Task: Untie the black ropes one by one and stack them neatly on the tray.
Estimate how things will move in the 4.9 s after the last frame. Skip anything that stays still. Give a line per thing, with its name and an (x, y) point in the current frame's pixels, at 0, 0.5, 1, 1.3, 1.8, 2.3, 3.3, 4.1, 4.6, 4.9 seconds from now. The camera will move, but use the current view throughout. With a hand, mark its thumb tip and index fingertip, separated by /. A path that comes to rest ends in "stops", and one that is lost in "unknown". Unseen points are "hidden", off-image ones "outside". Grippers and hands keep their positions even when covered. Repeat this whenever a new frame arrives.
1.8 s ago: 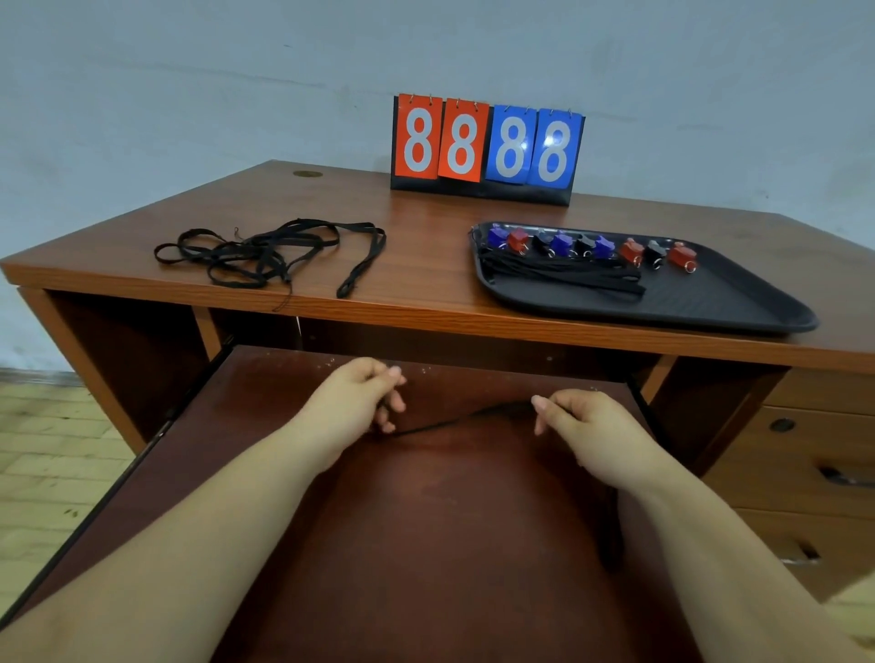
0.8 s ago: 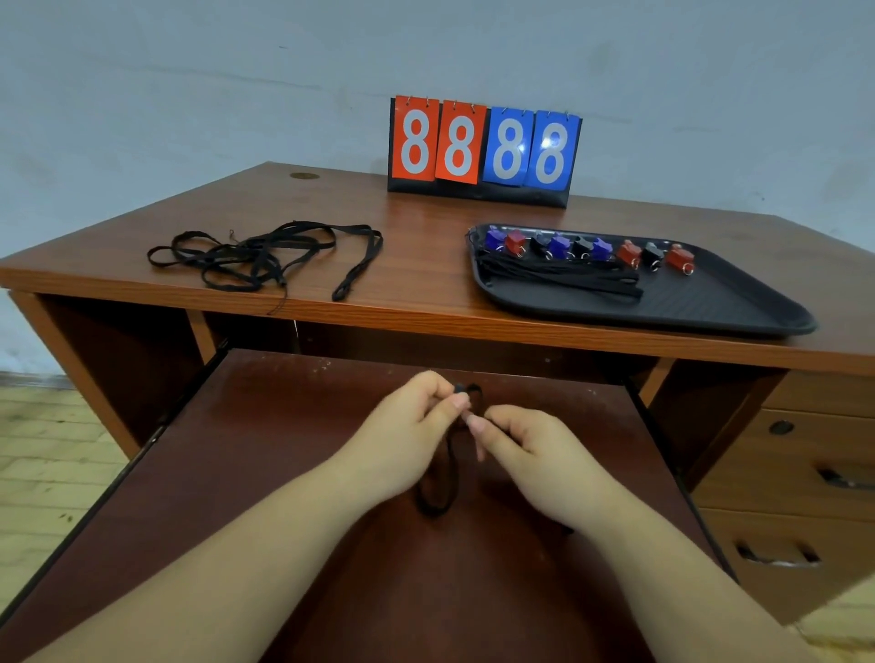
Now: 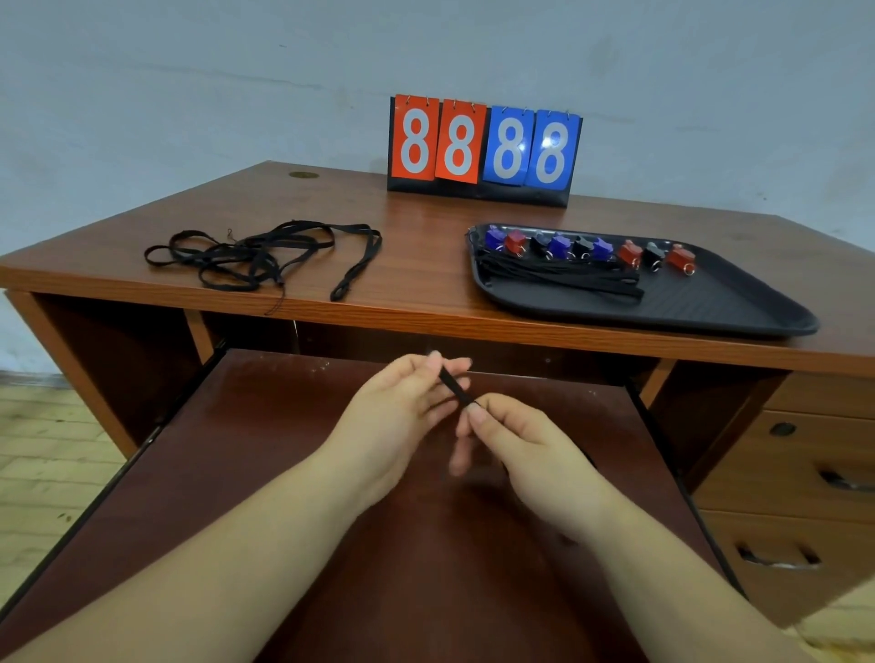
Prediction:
black rope: (459, 391) (464, 430) (466, 408) (460, 401) (467, 393) (469, 400) (481, 461) (470, 469) (450, 370) (465, 369)
left hand: (438, 354)/(461, 369) (417, 391)/(402, 406) (472, 404)/(460, 419) (404, 369)/(395, 386) (471, 387)/(469, 404) (443, 377)/(443, 393) (478, 405)/(483, 397) (473, 401)/(475, 385) (370, 335)/(368, 328) (381, 348)/(378, 341)
right hand: (467, 406)/(454, 438) (509, 416)/(524, 457) (472, 413)/(477, 456) (519, 388)/(531, 431) (478, 398)/(485, 436) (503, 391)/(494, 420) (499, 394)/(492, 377) (478, 406)/(465, 391) (532, 392)/(512, 388) (548, 389)/(552, 390)

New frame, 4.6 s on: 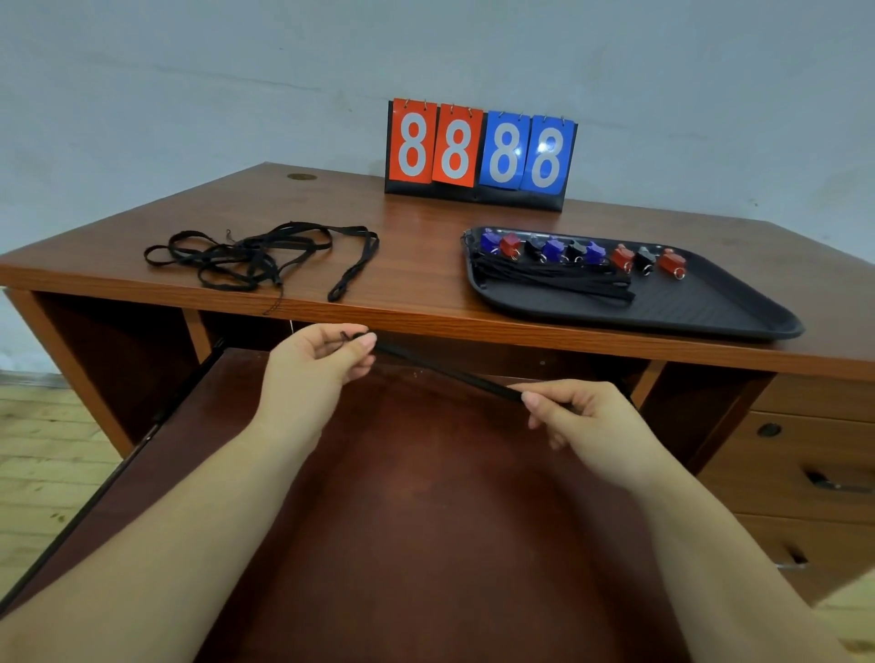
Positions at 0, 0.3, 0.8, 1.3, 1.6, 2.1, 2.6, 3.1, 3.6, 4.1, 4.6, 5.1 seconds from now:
black rope: (444, 369) (459, 369) (515, 330) (565, 278) (562, 281) (547, 273) (547, 273) (547, 273) hidden hidden hidden hidden
black rope: (350, 231) (350, 231) (350, 231) (350, 231) (350, 231) (350, 231) (350, 231) (366, 252) (431, 290) (430, 282) (460, 252) (448, 340)
left hand: (366, 335)/(365, 328) (377, 348)/(374, 341) (424, 337)/(418, 328) (488, 265)/(481, 265) (491, 270)/(483, 271) (459, 253)/(443, 242) (355, 271)/(338, 271) (365, 278)/(376, 242) (387, 257)/(393, 276) (403, 252)/(407, 277) (384, 216)/(395, 230) (412, 281)/(423, 292)
right hand: (525, 392)/(505, 388) (540, 389)/(544, 390) (612, 328)/(607, 315) (638, 293)/(642, 290) (626, 292)/(630, 289) (605, 267)/(612, 255) (362, 268)/(354, 252) (381, 273)/(362, 268) (558, 294)/(543, 283) (437, 241)/(428, 238) (525, 233)/(514, 239) (466, 333)/(466, 323)

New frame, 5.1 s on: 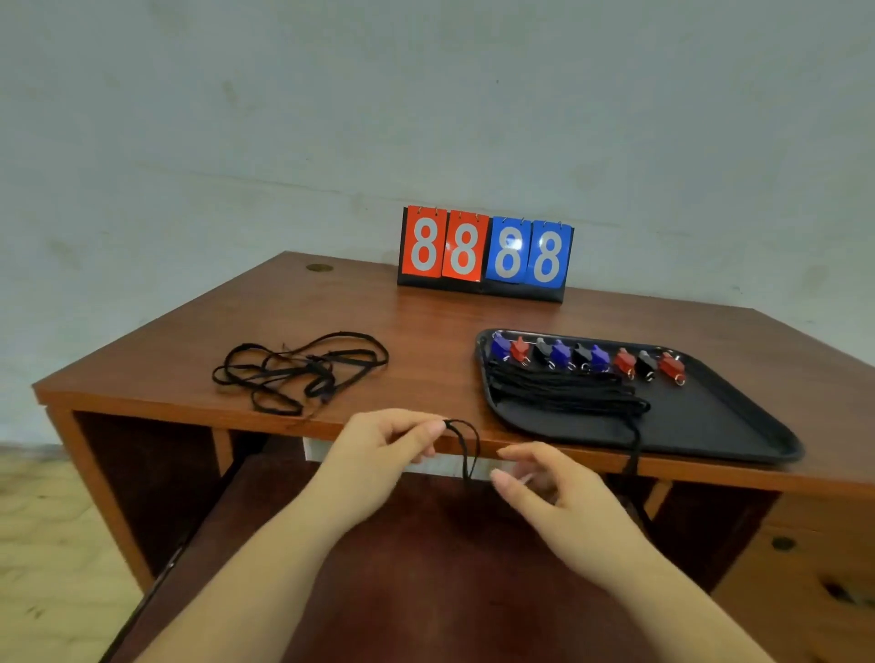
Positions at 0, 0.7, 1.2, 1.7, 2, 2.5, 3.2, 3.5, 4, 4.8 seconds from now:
black rope: (468, 458) (602, 546) (586, 565) (454, 542) (457, 544) (468, 533) (463, 535) (474, 532) (477, 504) (481, 578)
left hand: (440, 418)/(452, 434) (480, 520)/(490, 511) (440, 466)/(465, 489) (406, 487)/(400, 517) (452, 504)/(451, 525) (469, 521)/(468, 549) (452, 499)/(453, 501) (479, 528)/(484, 552) (444, 497)/(454, 515) (473, 515)/(478, 519)
right hand: (491, 470)/(489, 453) (483, 524)/(477, 557) (471, 540)/(472, 588) (512, 530)/(525, 580) (499, 522)/(505, 571) (474, 536)/(483, 587) (485, 534)/(497, 583) (475, 536)/(487, 585) (526, 499)/(515, 516) (523, 503)/(517, 506)

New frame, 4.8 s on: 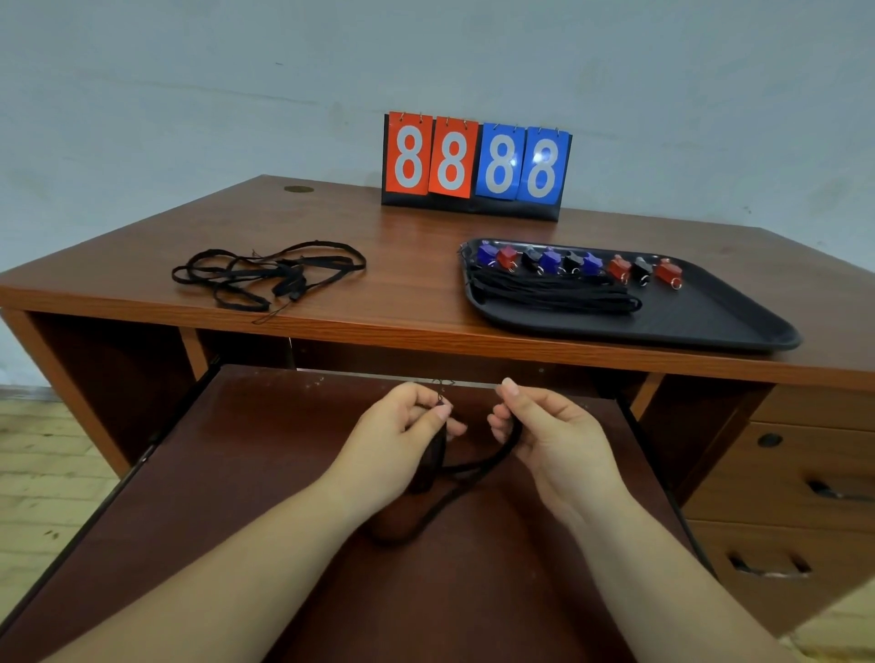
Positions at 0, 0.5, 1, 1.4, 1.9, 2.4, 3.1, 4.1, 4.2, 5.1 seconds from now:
black rope: (462, 472) (455, 478) (456, 482) (475, 429) (442, 387) (451, 375) (507, 321) (563, 300) stops
black rope: (269, 273) (269, 273) (269, 273) (269, 273) (269, 273) (269, 273) (269, 273) (269, 273) (269, 273) (298, 265)
left hand: (449, 405)/(455, 408) (459, 419)/(463, 382) (458, 413)/(464, 405) (425, 384)/(430, 379) (360, 350)/(361, 348) (359, 343)/(361, 345) (400, 314)/(404, 302) (494, 285)/(484, 271) (492, 281)/(468, 253) (317, 292)/(310, 280)
right hand: (501, 389)/(495, 394) (471, 414)/(471, 402) (461, 419)/(458, 410) (467, 419)/(459, 400) (515, 404)/(505, 399) (540, 389)/(531, 383) (612, 327)/(602, 311) (632, 306)/(641, 298) (631, 306)/(650, 291) (338, 280)/(344, 240)

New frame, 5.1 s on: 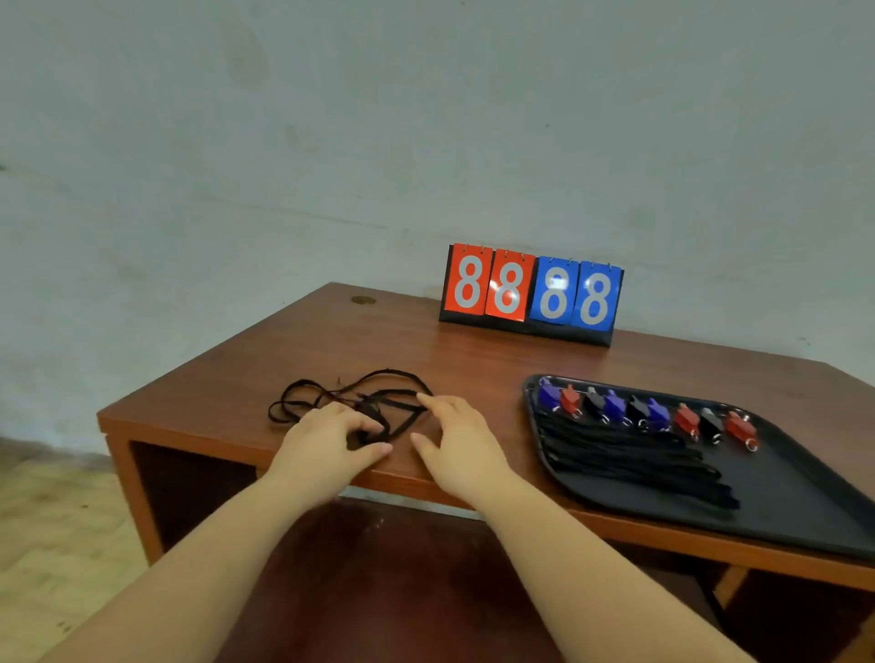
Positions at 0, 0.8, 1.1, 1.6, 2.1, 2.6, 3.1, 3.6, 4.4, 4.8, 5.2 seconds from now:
black rope: (372, 403) (414, 395) (479, 387) (515, 440) (502, 441) (528, 401) (550, 502) (527, 620) (520, 611) (543, 628) (524, 601)
left hand: (392, 441)/(384, 423) (386, 413)/(361, 375) (509, 417)/(487, 355) (495, 431)/(501, 458) (492, 433)/(492, 455) (448, 393)/(455, 400) (497, 497)/(507, 506) (524, 607)/(513, 641) (491, 574)/(492, 559) (540, 630)/(544, 625) (516, 584)/(523, 605)
right hand: (412, 428)/(418, 385) (469, 385)/(471, 371) (515, 378)/(515, 358) (624, 424)/(610, 416) (517, 429)/(512, 444) (640, 390)/(631, 415) (581, 484)/(574, 526) (529, 607)/outside (556, 600)/(549, 658) (551, 595)/outside (546, 604)/(532, 596)

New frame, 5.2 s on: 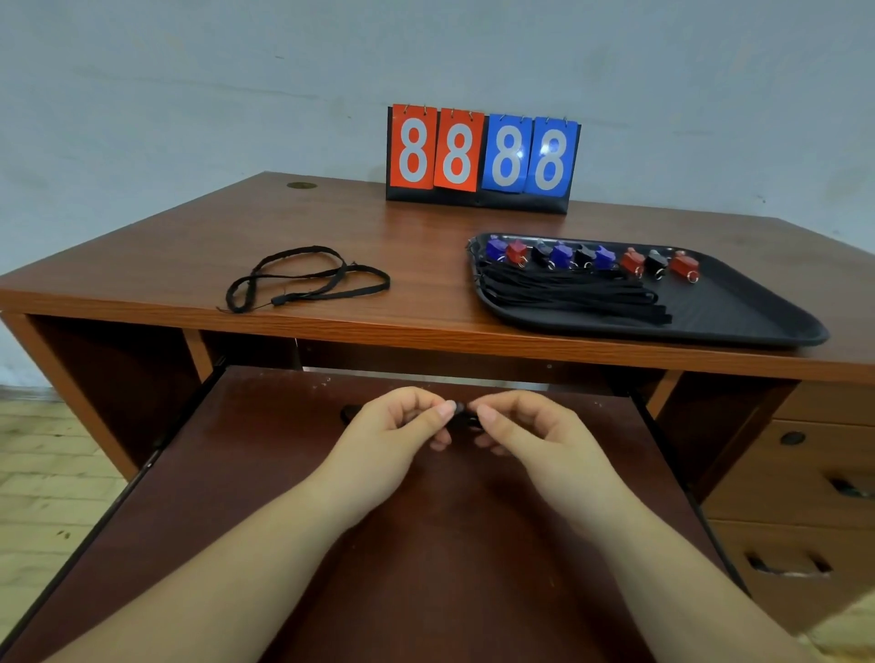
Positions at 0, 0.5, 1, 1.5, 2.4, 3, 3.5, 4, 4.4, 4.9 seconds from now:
black rope: (462, 417) (450, 446) (457, 489) (460, 462) (447, 439) (456, 430) (452, 408) (492, 421) (476, 477) (458, 493)
left hand: (450, 398)/(458, 416) (463, 407)/(472, 428) (477, 415)/(489, 444) (453, 382)/(466, 397) (387, 379)/(387, 410) (462, 416)/(464, 438) (385, 376)/(395, 395) (442, 416)/(441, 439) (460, 410)/(480, 404) (466, 420)/(472, 406)
right hand: (478, 409)/(465, 406) (461, 430)/(461, 423) (463, 427)/(468, 421) (463, 416)/(446, 391) (513, 412)/(541, 461) (456, 431)/(476, 477) (522, 392)/(522, 430) (567, 356)/(546, 372) (545, 369)/(519, 375) (487, 412)/(478, 391)

